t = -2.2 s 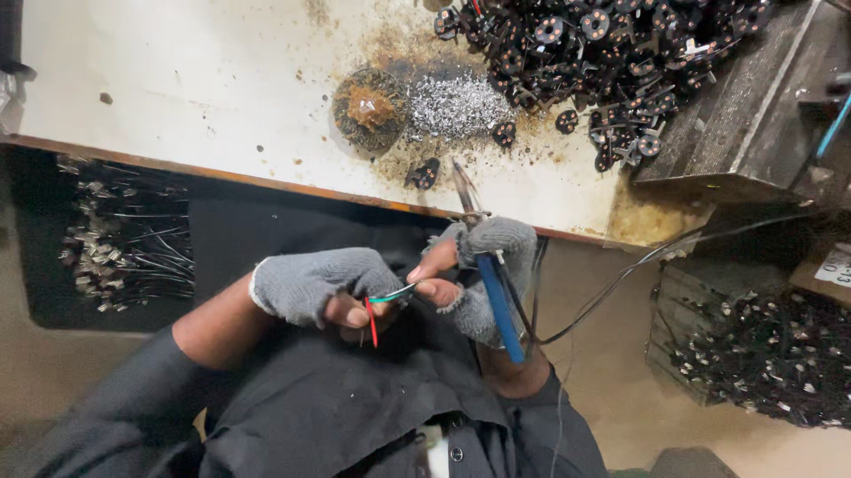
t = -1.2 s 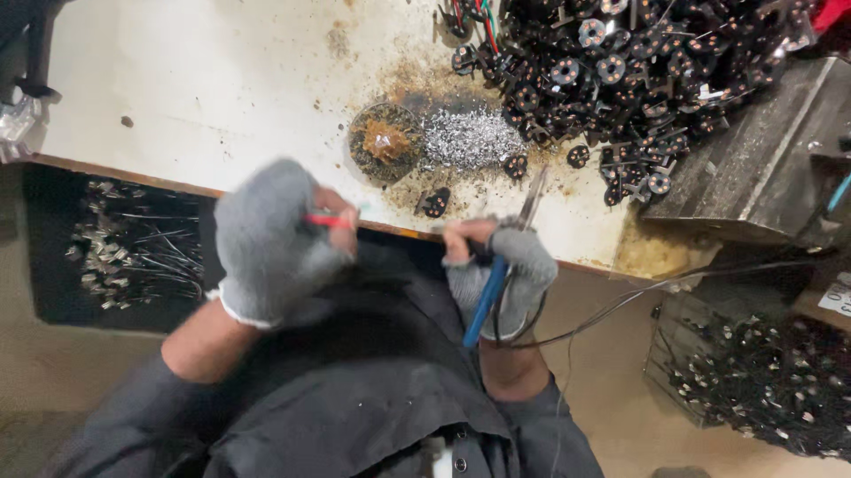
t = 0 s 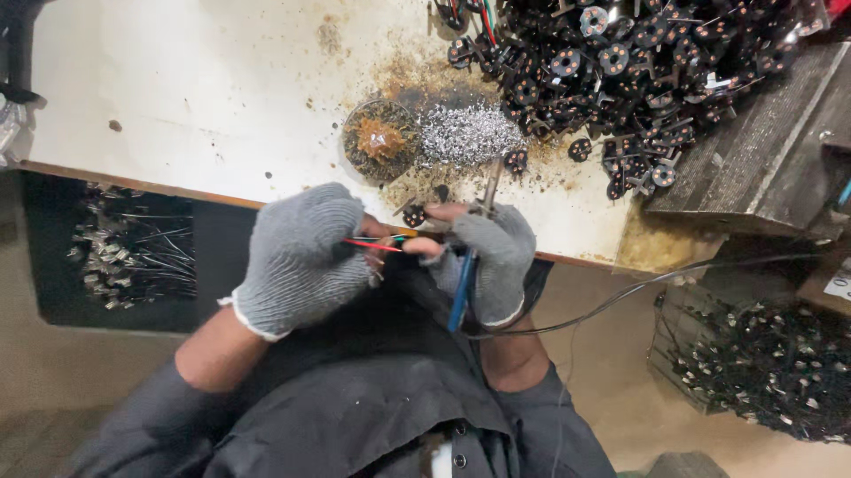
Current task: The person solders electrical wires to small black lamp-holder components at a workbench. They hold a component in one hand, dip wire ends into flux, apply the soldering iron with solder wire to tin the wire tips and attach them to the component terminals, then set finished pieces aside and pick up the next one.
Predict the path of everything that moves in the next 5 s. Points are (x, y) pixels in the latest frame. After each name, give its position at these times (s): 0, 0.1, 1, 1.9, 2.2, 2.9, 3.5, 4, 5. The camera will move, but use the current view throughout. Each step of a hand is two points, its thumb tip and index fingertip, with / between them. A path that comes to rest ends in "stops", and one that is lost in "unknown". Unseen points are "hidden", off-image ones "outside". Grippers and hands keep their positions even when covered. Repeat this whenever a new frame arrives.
blue-handled soldering iron: (472, 250) (502, 255) (476, 292) (470, 291) (478, 294) (475, 295) (477, 292) (482, 276) (474, 298)
cable with red, green and white wires: (374, 242) (387, 238) (399, 231) stops
left hand: (385, 251)/(369, 234) (397, 250)/(384, 230) (409, 242)/(389, 227) (406, 255)/(392, 232) (404, 256)/(392, 231) (404, 254)/(390, 230) (405, 257)/(388, 230) (405, 250)/(393, 231) (405, 249)/(386, 230)
right hand: (411, 246)/(439, 227) (451, 277)/(449, 228) (451, 273)/(449, 257) (449, 280)/(449, 262) (453, 282)/(457, 261) (448, 285)/(450, 267) (451, 276)/(452, 255) (457, 266)/(467, 250) (447, 283)/(451, 265)

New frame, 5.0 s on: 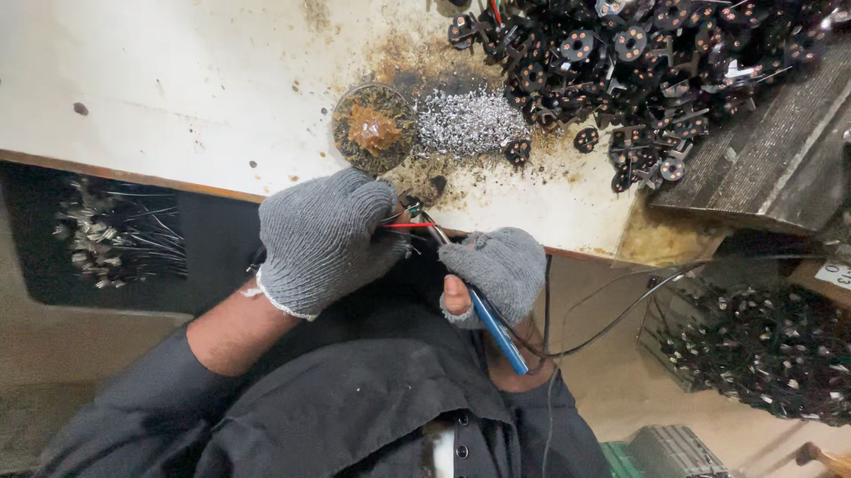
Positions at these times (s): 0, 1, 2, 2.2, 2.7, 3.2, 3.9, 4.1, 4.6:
blue-handled soldering iron: (471, 291) (479, 287) (479, 228) (484, 229) (514, 257) (510, 252) (508, 258) (497, 276) (512, 233)
cable with red, green and white wires: (399, 224) (401, 224) (398, 224) (397, 222) (409, 236) (419, 233) (415, 242) (399, 259) (297, 122)
small black lamp-holder disc: (411, 206) (411, 206) (411, 203) (418, 203) (420, 214) (435, 211) (434, 212) (417, 214) (299, 44)
left hand: (401, 238)/(381, 219) (402, 239)/(382, 218) (401, 233)/(380, 215) (399, 228)/(383, 216) (397, 257)/(398, 231) (411, 241)/(402, 235) (410, 262)/(402, 247) (404, 275)/(392, 263) (332, 143)/(306, 138)
right hand: (444, 275)/(448, 256) (451, 272)/(459, 249) (421, 215)/(435, 202) (435, 213)/(449, 201) (446, 255)/(476, 238) (431, 251)/(501, 234) (435, 257)/(504, 244) (423, 272)/(473, 259) (451, 210)/(509, 208)

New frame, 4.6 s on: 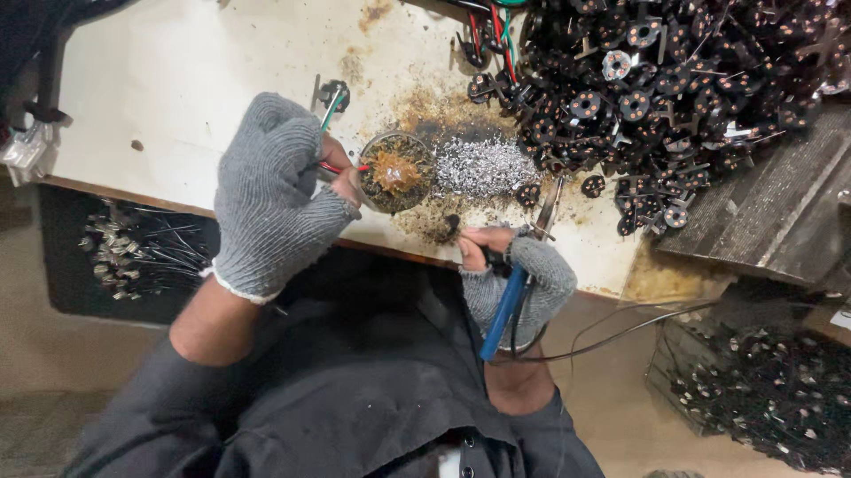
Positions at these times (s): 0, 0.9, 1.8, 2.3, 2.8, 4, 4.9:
blue-handled soldering iron: (521, 270) (514, 268) (465, 280) (471, 265) (469, 265) (477, 321) (477, 320)
cable with red, green and white wires: (326, 161) (336, 161) (406, 272) (407, 253) stops
small black lamp-holder disc: (334, 94) (335, 95) (420, 271) (414, 237) stops
left hand: (356, 180)/(333, 176) (355, 177)/(334, 179) (394, 308)/(389, 285) (405, 270)/(394, 253) (409, 252)/(399, 246) (413, 254)/(398, 252) (412, 252)/(395, 255)
right hand: (463, 244)/(518, 246) (459, 247)/(501, 243) (423, 268)/(430, 259) (418, 261)/(433, 236) (416, 264)/(432, 237) (452, 302)/(451, 281) (453, 306)/(456, 285)

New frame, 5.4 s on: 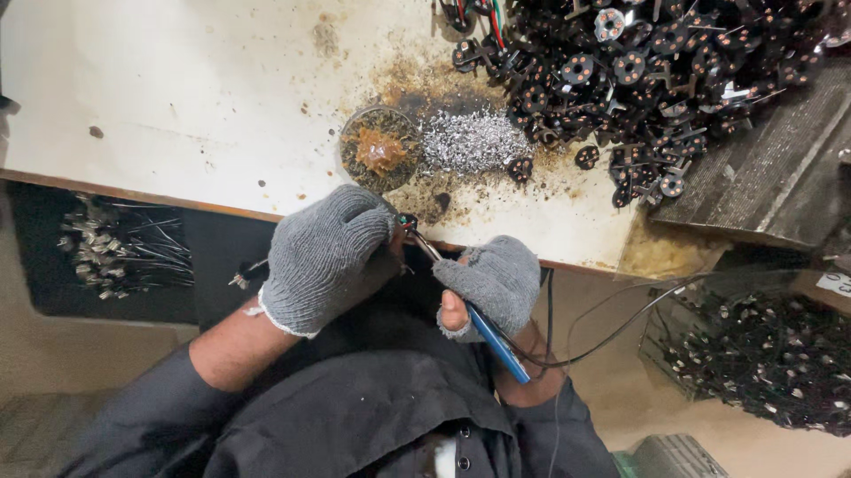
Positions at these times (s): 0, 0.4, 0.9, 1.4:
blue-handled soldering iron: (467, 304) (480, 298) (494, 243) (473, 237)
left hand: (400, 243)/(384, 239) (400, 238)/(382, 237) (397, 232)/(386, 230) (396, 226)/(386, 228)
right hand: (444, 286)/(441, 271) (453, 288)/(456, 267) (442, 233)/(440, 225) (424, 228)/(440, 214)

